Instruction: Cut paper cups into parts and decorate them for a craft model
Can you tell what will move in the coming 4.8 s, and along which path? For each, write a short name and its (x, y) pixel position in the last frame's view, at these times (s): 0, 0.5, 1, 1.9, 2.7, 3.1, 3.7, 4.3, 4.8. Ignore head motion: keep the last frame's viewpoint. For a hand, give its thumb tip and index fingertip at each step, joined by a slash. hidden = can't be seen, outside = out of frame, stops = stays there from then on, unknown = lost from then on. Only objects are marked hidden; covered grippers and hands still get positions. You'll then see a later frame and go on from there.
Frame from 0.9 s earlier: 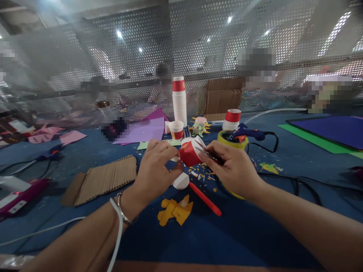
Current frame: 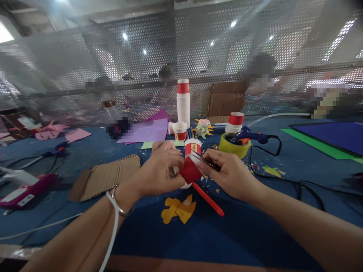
red and white paper cup: (191, 169) (199, 150) (207, 145) (215, 147) stops
white paper cup base: hidden (168, 164) (170, 151) (186, 157) (189, 154) (190, 155) (190, 155) (188, 151) (190, 153)
small metal snips: (204, 160) (220, 148) (217, 145) (204, 163) (203, 162) stops
left hand: (184, 174)/(180, 179) (180, 147)/(168, 156) (181, 155)/(170, 149) (193, 165)/(191, 151) (195, 165)/(189, 147) (197, 167)/(189, 147) (196, 166)/(188, 148) (194, 161)/(188, 142) (197, 163)/(194, 145)
right hand: (199, 163)/(207, 171) (207, 147)/(214, 155) (212, 148)/(214, 149) (193, 168)/(194, 171) (196, 170)/(195, 162) (196, 170)/(196, 165) (197, 170)/(197, 162) (196, 164)/(201, 164) (197, 164)/(203, 169)

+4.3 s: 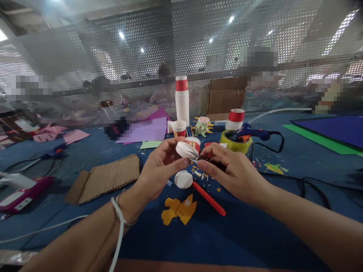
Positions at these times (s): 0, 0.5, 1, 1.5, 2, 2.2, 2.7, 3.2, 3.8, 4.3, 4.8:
left hand: (193, 160)/(186, 141) (196, 162)/(193, 144) (197, 161)/(192, 145) (197, 161)/(190, 146) (192, 156)/(185, 141) (192, 157)/(182, 144) (194, 158)/(180, 149) (196, 160)/(182, 151) (196, 161)/(183, 151) (197, 161)/(182, 148) (193, 157)/(183, 147)
right hand: (196, 163)/(200, 163) (197, 164)/(203, 169) (199, 163)/(207, 170) (200, 162)/(208, 170) (199, 160)/(208, 168) (199, 160)/(207, 168) (199, 161)/(207, 168) (199, 161)/(208, 170) (199, 161)/(207, 170) (199, 161)/(207, 170) (200, 159)/(209, 168)

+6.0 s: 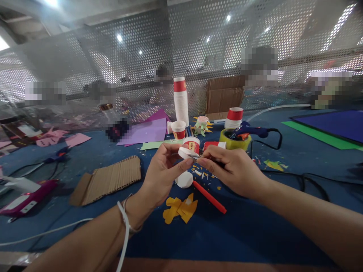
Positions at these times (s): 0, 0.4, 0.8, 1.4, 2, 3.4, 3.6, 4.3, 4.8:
small metal snips: (201, 157) (200, 158) (201, 159) (201, 159) (200, 158) (205, 162) (206, 162) (206, 151) (202, 157)
left hand: (195, 159)/(183, 151) (194, 158)/(183, 151) (195, 161)/(184, 151) (197, 162)/(185, 151) (196, 161)/(185, 151) (195, 159)/(198, 159) (198, 162)/(198, 153) (187, 154)/(184, 146) (190, 157)/(188, 146)
right hand: (198, 160)/(206, 168) (198, 160)/(207, 168) (197, 161)/(206, 169) (196, 163)/(208, 171) (199, 157)/(208, 165) (194, 167)/(198, 170) (195, 166)/(200, 172) (198, 153)/(200, 154) (195, 163)/(195, 158)

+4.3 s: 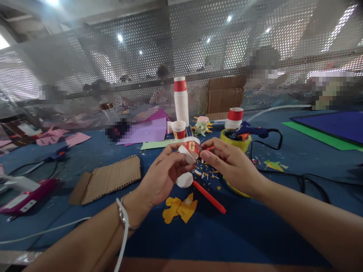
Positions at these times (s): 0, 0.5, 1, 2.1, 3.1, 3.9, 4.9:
red and white paper cup: (214, 144) (214, 144) (214, 144) (214, 144) (214, 144) (213, 151) (204, 150)
white paper cup base: (187, 154) (187, 152) (189, 153) (188, 154) (184, 162) (180, 185) (180, 185)
small metal snips: (206, 150) (202, 157) (202, 157) (201, 157) (216, 140) (222, 143) (218, 143)
left hand: (186, 154)/(184, 145) (190, 157)/(188, 145) (191, 157)/(187, 147) (194, 158)/(189, 148) (190, 170)/(182, 158) (196, 160)/(197, 151) (181, 151)/(184, 147)
right hand: (198, 152)/(200, 154) (195, 163)/(195, 158) (196, 165)/(196, 161) (198, 162)/(198, 164) (207, 141)/(211, 144) (217, 147)/(219, 146) (210, 145)/(212, 143)

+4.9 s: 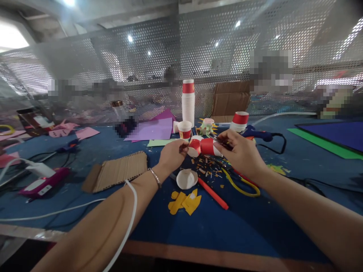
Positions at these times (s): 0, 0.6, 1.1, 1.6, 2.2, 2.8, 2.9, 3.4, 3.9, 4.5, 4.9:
red and white paper cup: (210, 147) (213, 144) (215, 142) (213, 143) (209, 149) (202, 145) (201, 144) (194, 145) (192, 153) (227, 102) (241, 110)
red and white paper cup with no base: (195, 147) (193, 144) (196, 143) (194, 143) (197, 149) (193, 145) (191, 145) (185, 144) (187, 151) (229, 97) (242, 105)
small metal snips: (223, 142) (226, 140) (227, 138) (226, 139) (223, 144) (222, 144) (222, 143) (219, 133) (199, 149) hidden hidden
left hand: (187, 148)/(189, 145) (183, 147)/(186, 140) (195, 149)/(196, 149) (188, 144)/(187, 136) (199, 148)/(200, 139) (206, 153)/(197, 138) (204, 152)/(197, 137) (195, 149)/(182, 131) (194, 161)/(183, 125) (173, 142)/(165, 129) (178, 146)/(171, 131)
right hand: (215, 144)/(218, 142) (218, 142)/(221, 141) (220, 140)/(223, 140) (218, 141)/(221, 140) (211, 145)/(215, 145) (211, 144)/(216, 143) (211, 144)/(215, 143) (209, 138)/(210, 134) (201, 154)/(192, 154) (230, 104)/(232, 105) (242, 102)/(245, 105)

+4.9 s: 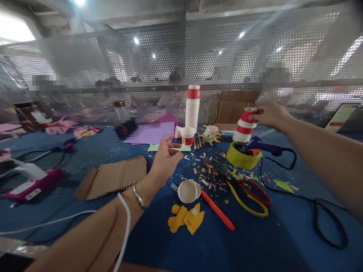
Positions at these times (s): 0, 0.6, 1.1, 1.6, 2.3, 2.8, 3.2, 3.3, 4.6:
red and white paper cup: (248, 120) (250, 128) stops
red and white paper cup with no base: (250, 115) (250, 124) stops
white paper cup base: (187, 191) (188, 190) (190, 180) (191, 186) (195, 174) (206, 159) (208, 159) (209, 159) (198, 158)
white paper cup base: (197, 190) (197, 190) (197, 190) (197, 190) (199, 178) (209, 166) (212, 166) (212, 166) (207, 161)
small metal snips: hidden hidden (221, 171) (218, 175) (216, 172) (227, 165) (228, 164) (228, 164) (221, 167)
left hand: (182, 155)/(175, 137) (189, 183)/(192, 181) (187, 174)/(187, 174) (189, 180)/(190, 178) (192, 166)/(193, 168) (202, 166)/(201, 155) (205, 167)/(207, 156) (205, 170)/(207, 160) (194, 169)/(196, 169)
right hand: (249, 112)/(252, 115) (222, 145)/(225, 147) (212, 172)/(216, 178) (207, 177)/(214, 183) (205, 174)/(210, 182) (215, 166)/(215, 166) (219, 167)/(218, 163) (218, 167)/(218, 164) (213, 174)/(214, 178)

